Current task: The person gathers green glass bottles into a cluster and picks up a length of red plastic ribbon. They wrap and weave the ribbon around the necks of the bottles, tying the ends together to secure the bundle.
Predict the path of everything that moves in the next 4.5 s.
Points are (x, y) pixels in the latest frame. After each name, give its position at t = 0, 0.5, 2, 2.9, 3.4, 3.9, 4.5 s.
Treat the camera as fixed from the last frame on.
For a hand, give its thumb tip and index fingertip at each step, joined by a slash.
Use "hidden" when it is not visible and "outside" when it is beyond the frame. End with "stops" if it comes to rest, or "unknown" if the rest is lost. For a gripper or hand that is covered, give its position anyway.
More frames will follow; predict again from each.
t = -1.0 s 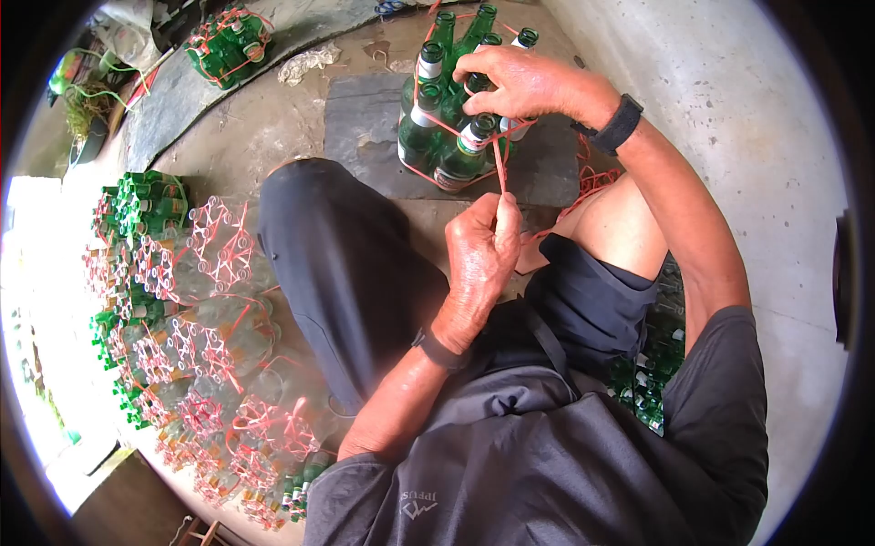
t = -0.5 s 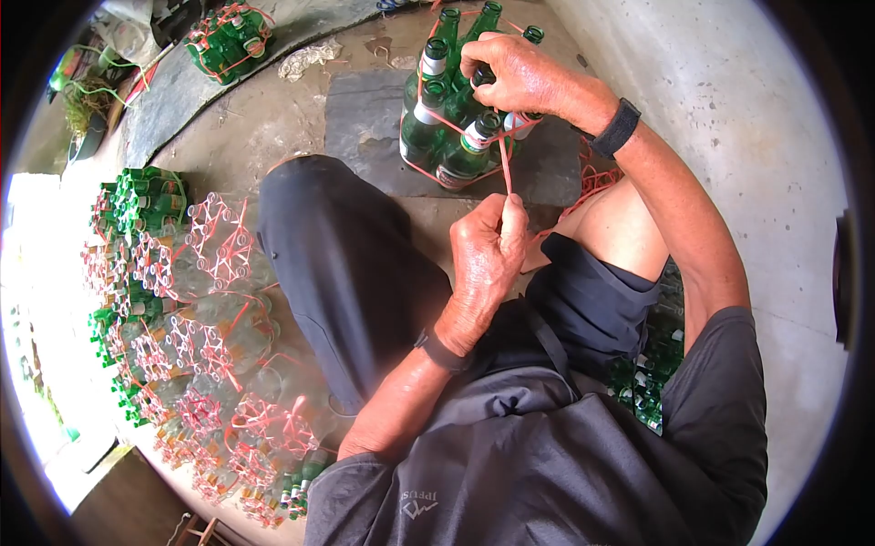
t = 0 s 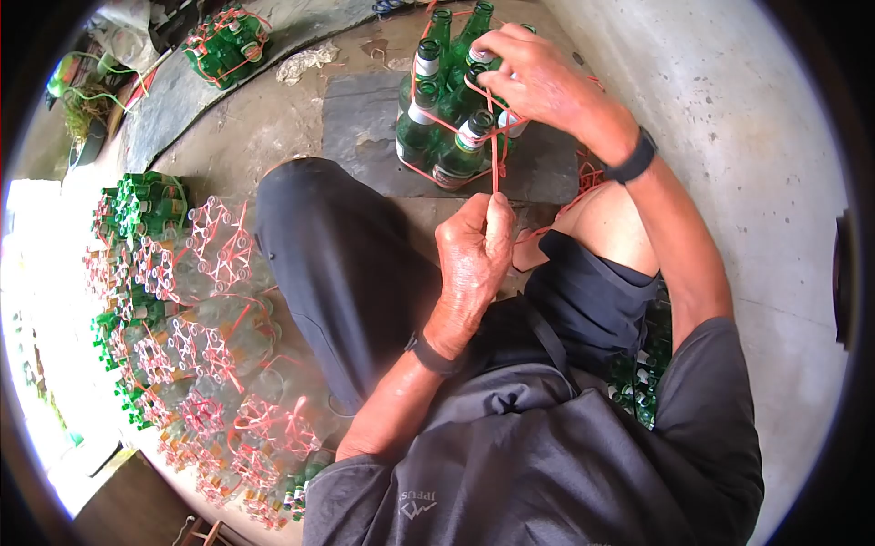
red plastic ribbon: (494, 153) (499, 142) (494, 124) (499, 115) (492, 108) stops
left hand: (501, 200)/(507, 222) (517, 202)/(517, 220) (493, 162)/(496, 171) (495, 119)/(488, 123) (476, 90)/(469, 93) (462, 88)/(464, 86) (461, 92)/(463, 90)
right hand: (482, 68)/(486, 52) (506, 168)/(512, 182) (514, 118)/(515, 111) (507, 133)/(504, 112) (520, 138)/(511, 113) (522, 133)/(511, 111) (526, 129)/(508, 104)

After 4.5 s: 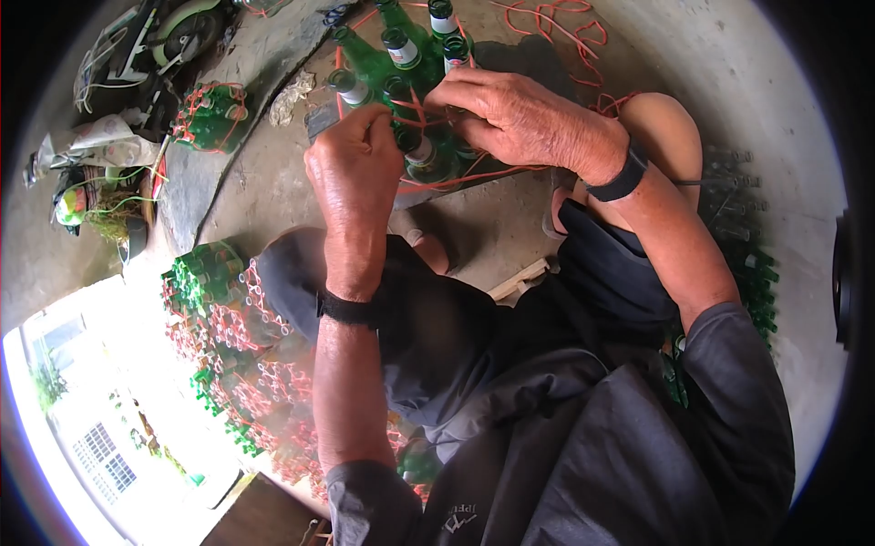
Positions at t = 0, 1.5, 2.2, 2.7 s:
left hand: (380, 117)/(385, 111) (381, 153)/(384, 143) (386, 162)/(385, 159) (386, 155)/(392, 157)
right hand: (469, 120)/(435, 104) (463, 121)/(434, 104) (462, 120)/(434, 102) (423, 103)/(406, 100)

